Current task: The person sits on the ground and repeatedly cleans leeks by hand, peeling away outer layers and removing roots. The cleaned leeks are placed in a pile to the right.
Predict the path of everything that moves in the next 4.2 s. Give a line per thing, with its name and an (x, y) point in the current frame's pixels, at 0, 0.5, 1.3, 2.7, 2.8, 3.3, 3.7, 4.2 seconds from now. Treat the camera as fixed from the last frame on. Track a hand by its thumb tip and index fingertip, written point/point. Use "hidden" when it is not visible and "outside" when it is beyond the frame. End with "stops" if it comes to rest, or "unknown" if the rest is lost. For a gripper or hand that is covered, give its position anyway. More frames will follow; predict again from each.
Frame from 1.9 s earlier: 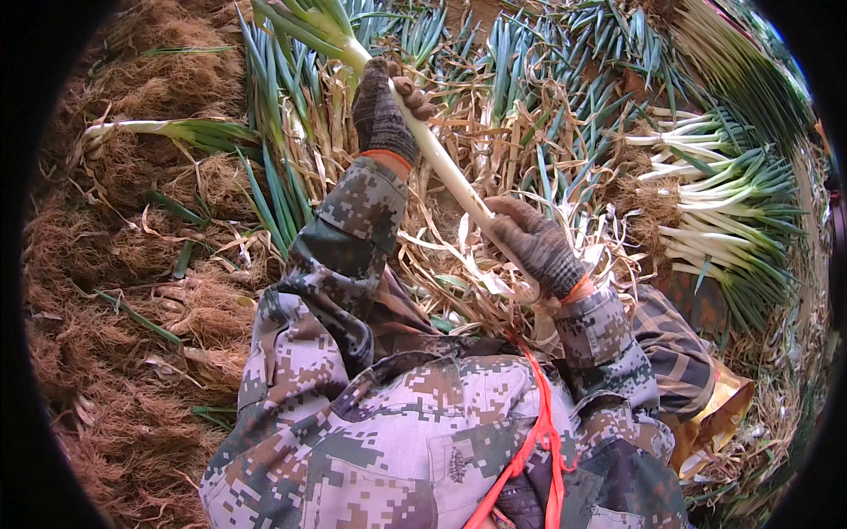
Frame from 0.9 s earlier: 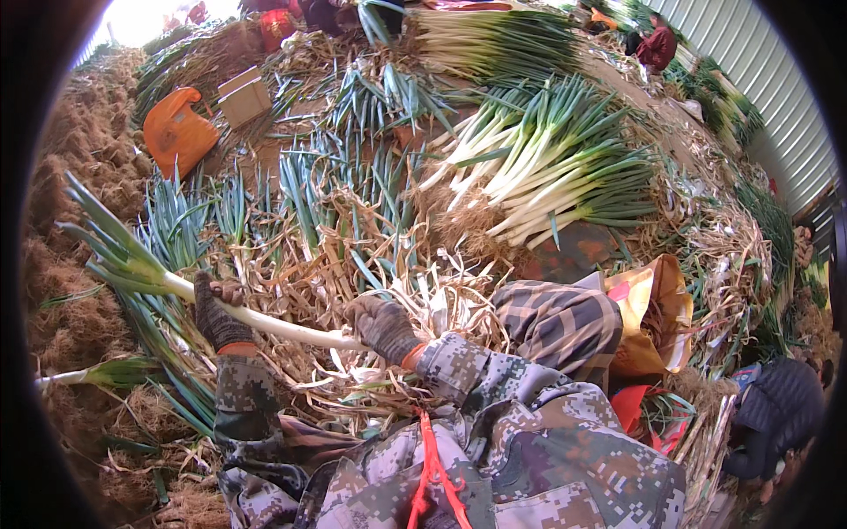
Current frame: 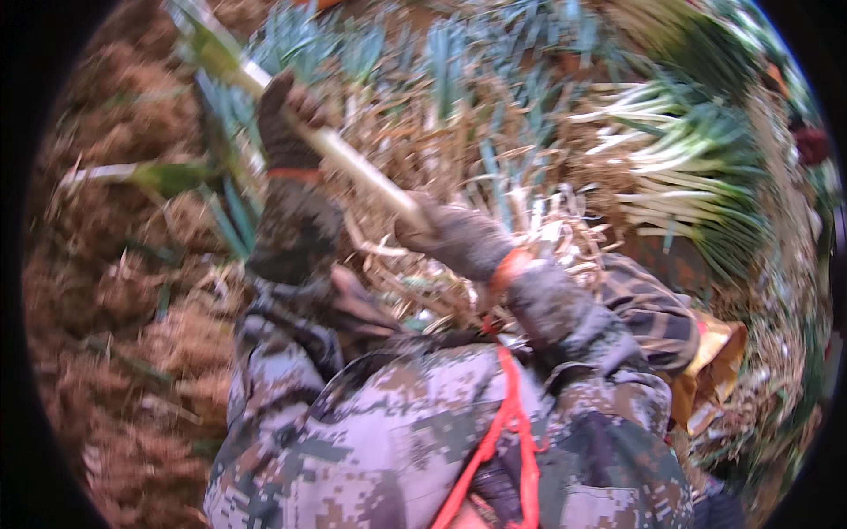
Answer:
leek with long white stalk: (318, 136) (334, 150) (324, 150) (370, 182) (382, 200) (398, 208) (395, 197) (376, 151)
left hand: (276, 89)/(283, 93) (304, 96)/(302, 98) (274, 102)/(274, 115) (347, 134)/(341, 146) (360, 146)/(350, 155) (390, 142)/(373, 148) (395, 135)/(379, 147) (365, 117)/(379, 128)
right hand: (413, 250)/(414, 216) (438, 241)/(445, 226) (539, 266)/(534, 256) (457, 271)/(457, 265) (470, 287)/(468, 288) (473, 307)/(478, 304) (488, 272)/(482, 270) (475, 245)/(472, 245)

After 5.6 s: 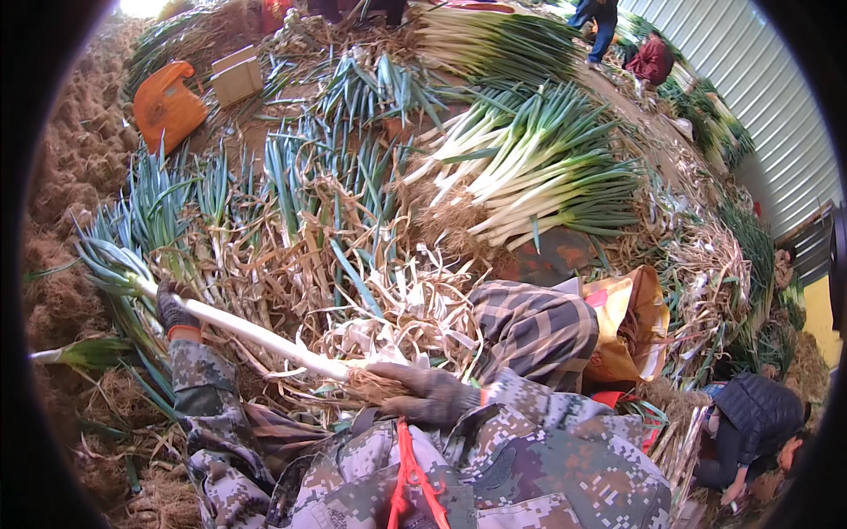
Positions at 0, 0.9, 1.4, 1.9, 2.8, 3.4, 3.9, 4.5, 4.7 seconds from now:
leek with long white stalk: (218, 319) (381, 189) hidden hidden hidden hidden hidden hidden hidden
thick leek with broad green leaves: hidden hidden (294, 255) (304, 274) (299, 272) (260, 228) (258, 272) (255, 288) (264, 280)
left hand: (162, 277)/(165, 287) (373, 222)/(372, 200) (316, 324)/(308, 324) (331, 336)/(323, 341) (264, 250)/(278, 253) (323, 332)/(331, 320) (220, 247)/(228, 256) (353, 396)/(351, 385) (256, 311)/(255, 300)
right hand: (399, 398)/(385, 369) (383, 307)/(382, 295) (444, 230)/(454, 222) (370, 307)/(368, 299) (370, 329)/(364, 300) (340, 308)/(330, 263) (346, 342)/(334, 303) (338, 338)/(325, 307) (347, 337)/(335, 308)

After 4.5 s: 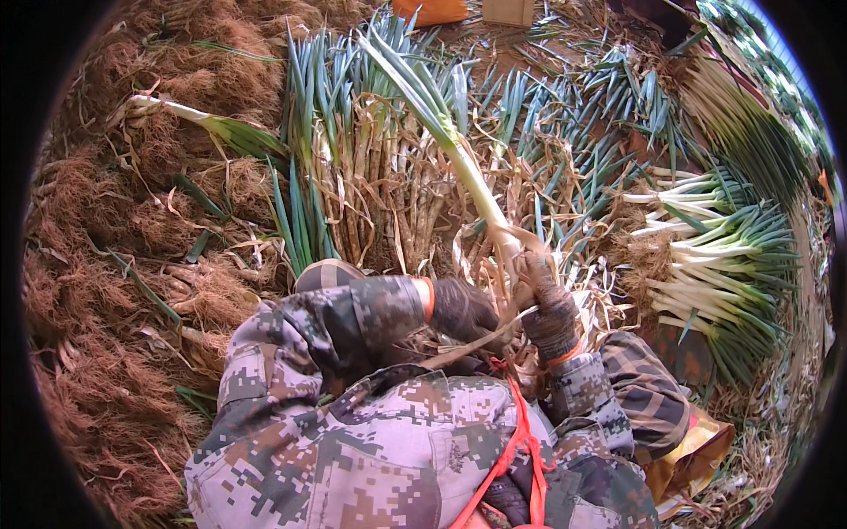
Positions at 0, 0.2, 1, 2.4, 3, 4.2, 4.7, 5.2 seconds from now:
thick leek with broad green leaves: (479, 192) (493, 192) (477, 197) (480, 213) (430, 196) (431, 179) (414, 185) (407, 169)
left hand: (489, 340)/(489, 329) (461, 209)/(462, 200) (454, 143)/(459, 141) (467, 154)/(464, 152) (356, 100)/(362, 106) (412, 123)/(423, 122) (377, 112)/(399, 108) (409, 119)/(405, 130)
right hand: (519, 286)/(529, 254) (526, 292)/(538, 262) (485, 163)/(484, 170) (489, 251)/(494, 236) (548, 377)/(556, 371) (486, 233)/(480, 237) (534, 244)/(527, 246) (474, 295)/(484, 274)

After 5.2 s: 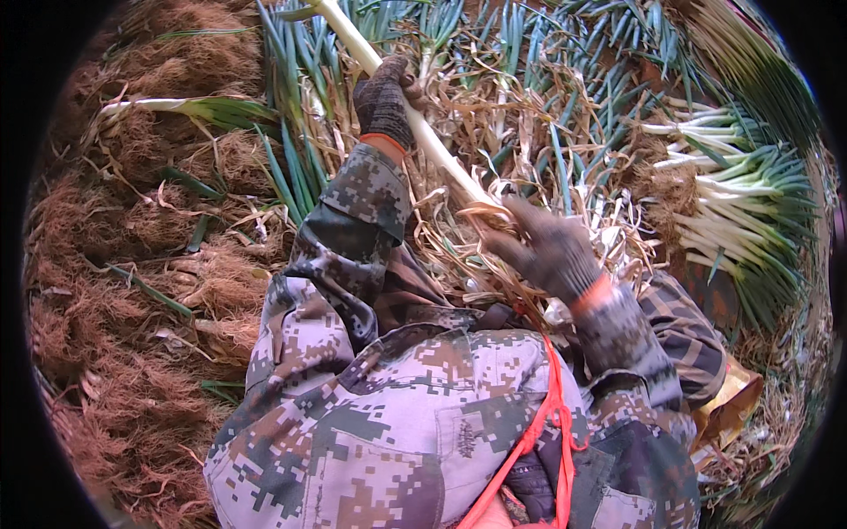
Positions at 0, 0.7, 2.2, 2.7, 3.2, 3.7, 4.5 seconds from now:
thick leek with broad green leaves: (408, 112) (398, 96) hidden hidden hidden hidden hidden
slender leek with green leaves: hidden hidden (505, 112) (511, 155) (514, 137) (536, 170) (546, 110)
left hand: (403, 58)/(400, 71) (393, 50)/(390, 62) (493, 195)/(484, 192) (498, 244)/(491, 240) (520, 187)/(510, 150) (507, 217)/(504, 210) (521, 19)/(522, 19)
right hand: (501, 246)/(509, 220) (508, 229)/(498, 208) (654, 216)/(661, 210) (550, 251)/(545, 239) (546, 164)/(541, 160) (522, 203)/(517, 208) (551, 370)/(539, 290)

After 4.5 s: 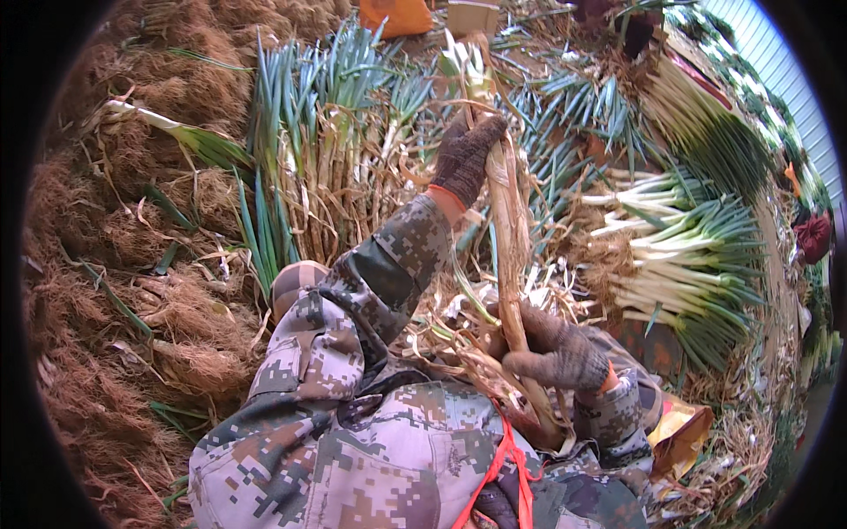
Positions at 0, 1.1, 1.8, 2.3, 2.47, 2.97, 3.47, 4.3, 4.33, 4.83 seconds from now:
slender leek with green leaves: (502, 192) (426, 164) (451, 177) (443, 178) (442, 179) (449, 180) (444, 201) (384, 192) (385, 191) (397, 197)
left hand: (495, 126)/(495, 124) (393, 118)/(408, 114) unknown
right hand: (509, 357)/(495, 311) (475, 269)/(477, 254) (470, 172)/(469, 171) (495, 304)/(488, 296) (499, 347)/(493, 336) (481, 241)/(482, 232) (482, 304)/(484, 296) (523, 367)/(533, 356) (522, 351)/(530, 335) (451, 281)/(459, 266)

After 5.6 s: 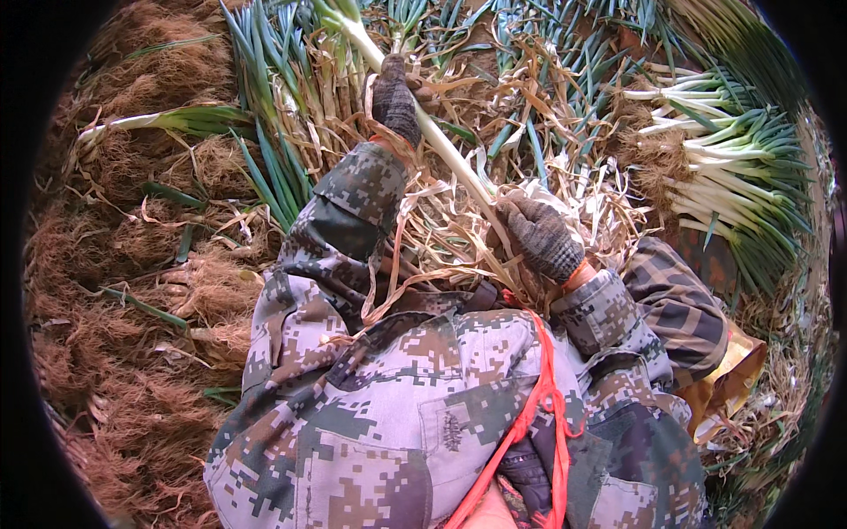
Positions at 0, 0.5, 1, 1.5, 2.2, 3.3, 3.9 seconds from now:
slender leek with green leaves: (431, 132) (443, 156) (451, 142) (447, 129) (486, 129) (423, 75) (386, 81)
left hand: (398, 59)/(403, 71) (432, 68)/(437, 92) (431, 65)/(437, 83) (433, 68)/(444, 87) (492, 115)/(496, 120) (380, 18)/(389, 27) (365, 26)/(359, 26)
right hand: (497, 208)/(489, 211) (480, 235)/(478, 230) (507, 219)/(505, 217) (502, 197)/(496, 199) (571, 172)/(556, 187) (564, 213)/(516, 197) (589, 335)/(588, 310)

